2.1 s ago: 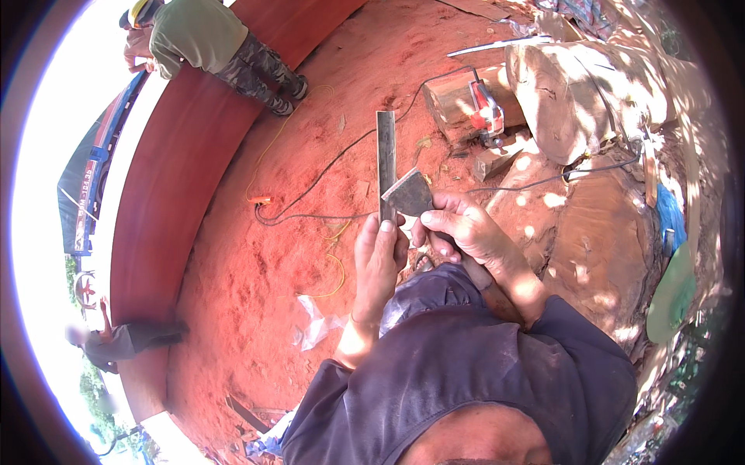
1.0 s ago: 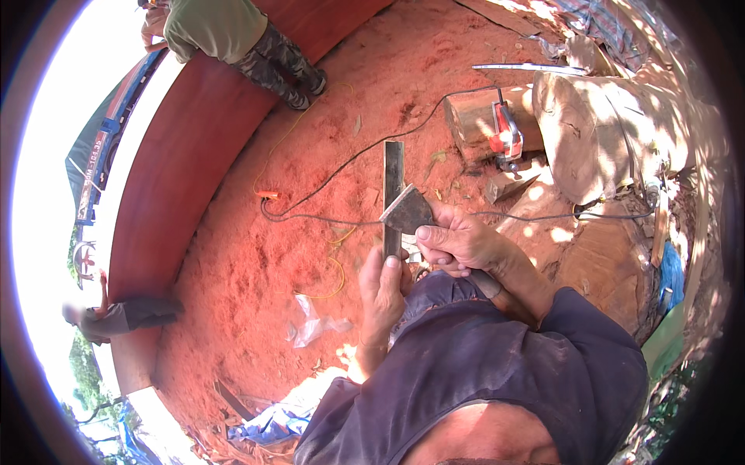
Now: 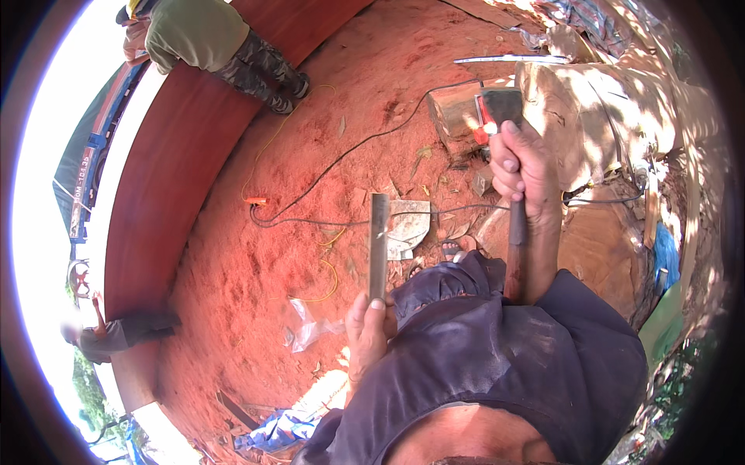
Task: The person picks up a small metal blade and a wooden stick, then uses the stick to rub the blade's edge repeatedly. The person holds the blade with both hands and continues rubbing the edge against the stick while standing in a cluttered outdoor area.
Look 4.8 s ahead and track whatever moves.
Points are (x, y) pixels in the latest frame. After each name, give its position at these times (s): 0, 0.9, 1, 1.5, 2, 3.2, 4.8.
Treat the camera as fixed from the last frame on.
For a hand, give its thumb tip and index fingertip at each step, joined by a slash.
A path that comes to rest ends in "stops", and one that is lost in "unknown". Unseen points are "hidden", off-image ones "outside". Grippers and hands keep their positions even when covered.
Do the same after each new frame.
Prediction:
flat bamboo stick: (378, 253) (380, 234) (379, 233) (402, 263) (384, 210) (594, 334) (613, 371)
wide metal chisel with wooden handle: (517, 207) (466, 261) (466, 261) (517, 212) (478, 259) (572, 375) (601, 419)
left hand: (382, 294)/(391, 296) (379, 283)/(389, 287) (378, 284)/(389, 289) (375, 298)/(385, 303) (379, 256)/(391, 262) (586, 328)/(585, 331) (617, 369)/(614, 364)
right hand: (489, 132)/(476, 136) (419, 213)/(407, 215) (421, 210)/(415, 217) (496, 152)/(482, 152) (432, 207)/(423, 214) (577, 373)/(581, 366) (614, 406)/(609, 411)

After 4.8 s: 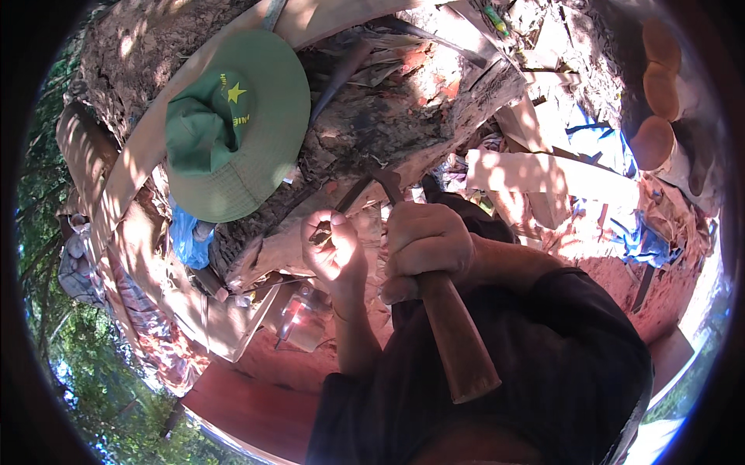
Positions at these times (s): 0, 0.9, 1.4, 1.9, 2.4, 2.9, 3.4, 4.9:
flat bamboo stick: (346, 203) (348, 197) (353, 196) (346, 193) (361, 205) (358, 199) stops
wide metal chisel with wooden handle: (431, 277) (428, 275) (424, 263) (419, 227) (444, 305) (440, 300) (438, 298) (432, 209)
left hand: (336, 212)/(337, 217) (342, 206)/(342, 209) (347, 205)/(345, 206) (336, 204)/(335, 205) (360, 218)/(355, 212) (358, 212)/(350, 202) (362, 216)/(356, 210) (355, 213)/(347, 209)
right hand: (385, 299)/(405, 271) (379, 272)/(409, 265) (378, 269)/(407, 263) (375, 229)/(405, 225) (396, 306)/(420, 298) (393, 295)/(415, 292) (398, 293)/(419, 288) (384, 192)/(412, 199)

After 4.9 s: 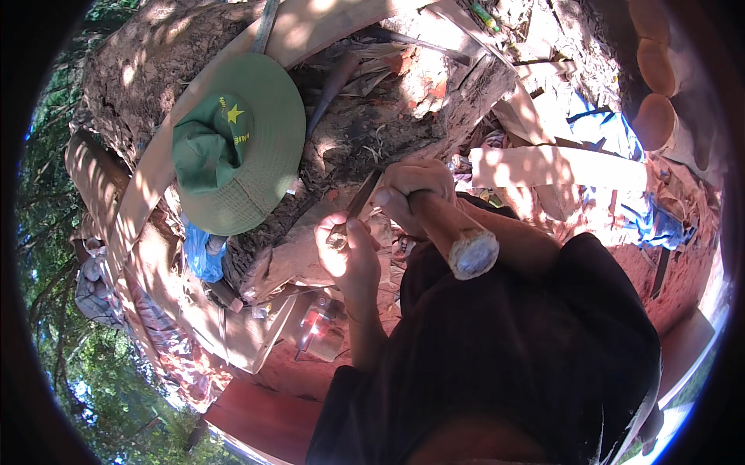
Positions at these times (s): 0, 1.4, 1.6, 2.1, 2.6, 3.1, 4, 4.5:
wide metal chisel with wooden handle: (424, 206) (412, 230) (419, 257) (412, 251) (414, 253) (415, 268) (417, 256) (421, 246)
right hand: (376, 194)/(403, 197) (372, 239)/(398, 236) (377, 253)/(404, 248) (372, 253)/(400, 248) (372, 246)/(400, 241) (372, 254)/(399, 248) (382, 253)/(409, 248) (382, 253)/(407, 243)

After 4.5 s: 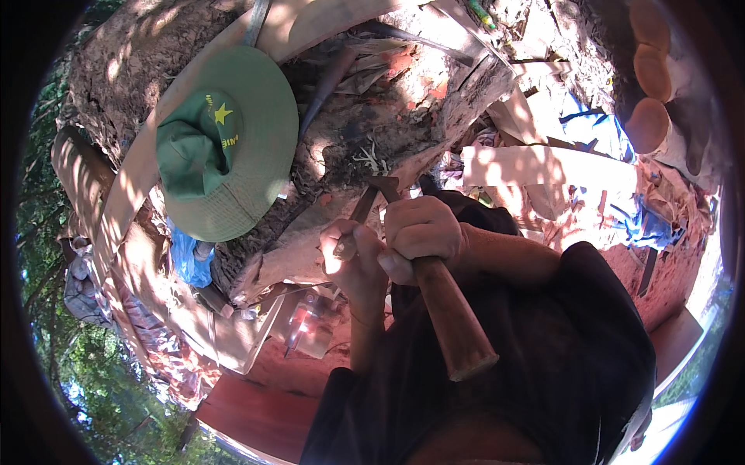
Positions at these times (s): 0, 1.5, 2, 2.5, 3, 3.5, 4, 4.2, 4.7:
wide metal chisel with wooden handle: (425, 263) (412, 236) (442, 147) (434, 304) (415, 264) (414, 268) (458, 147) (461, 215) (428, 298)
left hand: (362, 227)/(353, 226) (363, 228)/(354, 229) (342, 259)/(327, 241) (360, 247)/(347, 230) (365, 241)/(347, 228) (374, 240)/(360, 228) (362, 257)/(356, 239) (368, 255)/(363, 239) (372, 245)/(359, 239)
right hand: (384, 269)/(410, 259) (378, 249)/(400, 240) (401, 138)/(424, 161) (398, 303)/(417, 291) (375, 265)/(401, 254) (376, 263)/(394, 245) (421, 131)/(433, 157) (413, 199)/(425, 207) (393, 296)/(411, 290)

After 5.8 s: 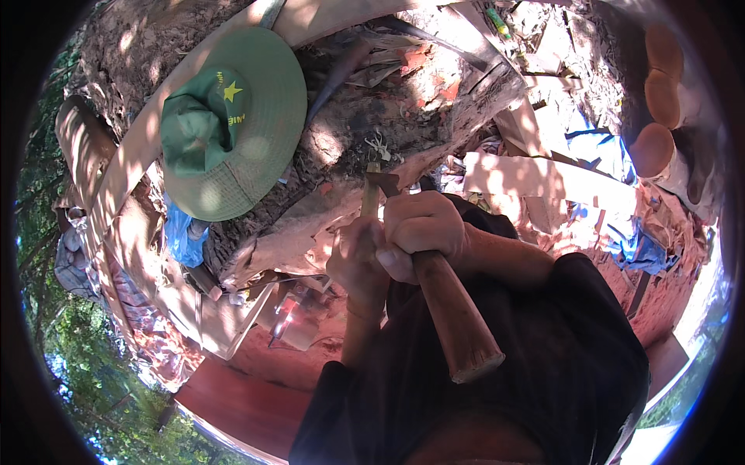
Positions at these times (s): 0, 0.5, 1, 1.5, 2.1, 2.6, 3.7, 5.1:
flat bamboo stick: (369, 208) (371, 205) (369, 203) (369, 202) (362, 200) (362, 198) (360, 201) (338, 228)
wide metal chisel with wooden handle: (426, 258) (424, 245) (426, 239) (431, 257) (442, 219) (413, 232) (409, 237) (433, 171)
left hand: (383, 226)/(371, 220) (382, 228)/(374, 219) (389, 228)/(368, 215) (380, 226)/(369, 213) (370, 210)/(363, 208) (363, 216)/(361, 214) (368, 222)/(359, 215) (328, 251)/(315, 229)
right hand: (383, 262)/(406, 248) (380, 242)/(408, 238) (384, 255)/(410, 249) (378, 235)/(401, 229) (390, 207)/(412, 212) (372, 227)/(395, 225) (365, 231)/(388, 228) (384, 165)/(397, 175)

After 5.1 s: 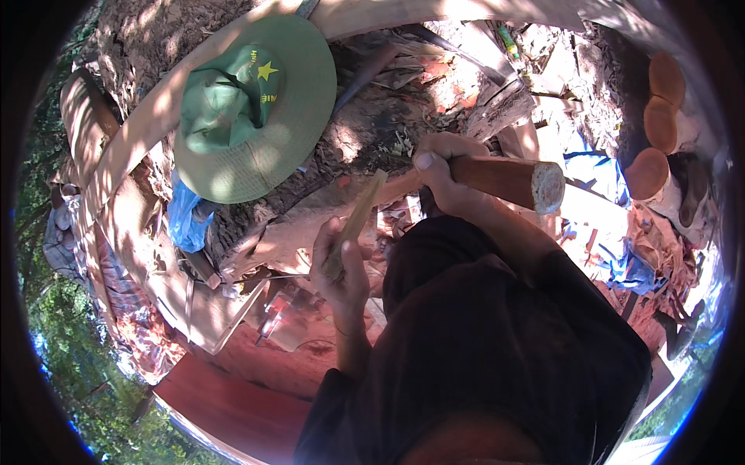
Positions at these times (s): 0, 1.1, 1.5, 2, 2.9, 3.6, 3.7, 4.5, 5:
flat bamboo stick: (356, 220) (365, 216) (365, 217) (364, 216) (370, 208) (363, 210) (355, 207) (322, 239) (306, 309)
wide metal chisel with wooden handle: (459, 170) (427, 268) (429, 306) (424, 284) (416, 254) (438, 180) (455, 155) (459, 224) (420, 276)
left hand: (345, 242)/(333, 219) (368, 228)/(364, 218) (373, 229)/(365, 212) (367, 226)/(363, 213) (372, 230)/(366, 215) (356, 235)/(356, 228) (336, 240)/(345, 231) (305, 292)/(316, 279) (305, 356)/(319, 342)
right hand: (414, 160)/(424, 171) (388, 263)/(419, 253) (387, 312)/(416, 294) (389, 286)/(414, 271) (385, 257)/(408, 243) (393, 172)/(414, 177) (408, 152)/(418, 161) (438, 190)/(425, 183) (378, 256)/(364, 256)

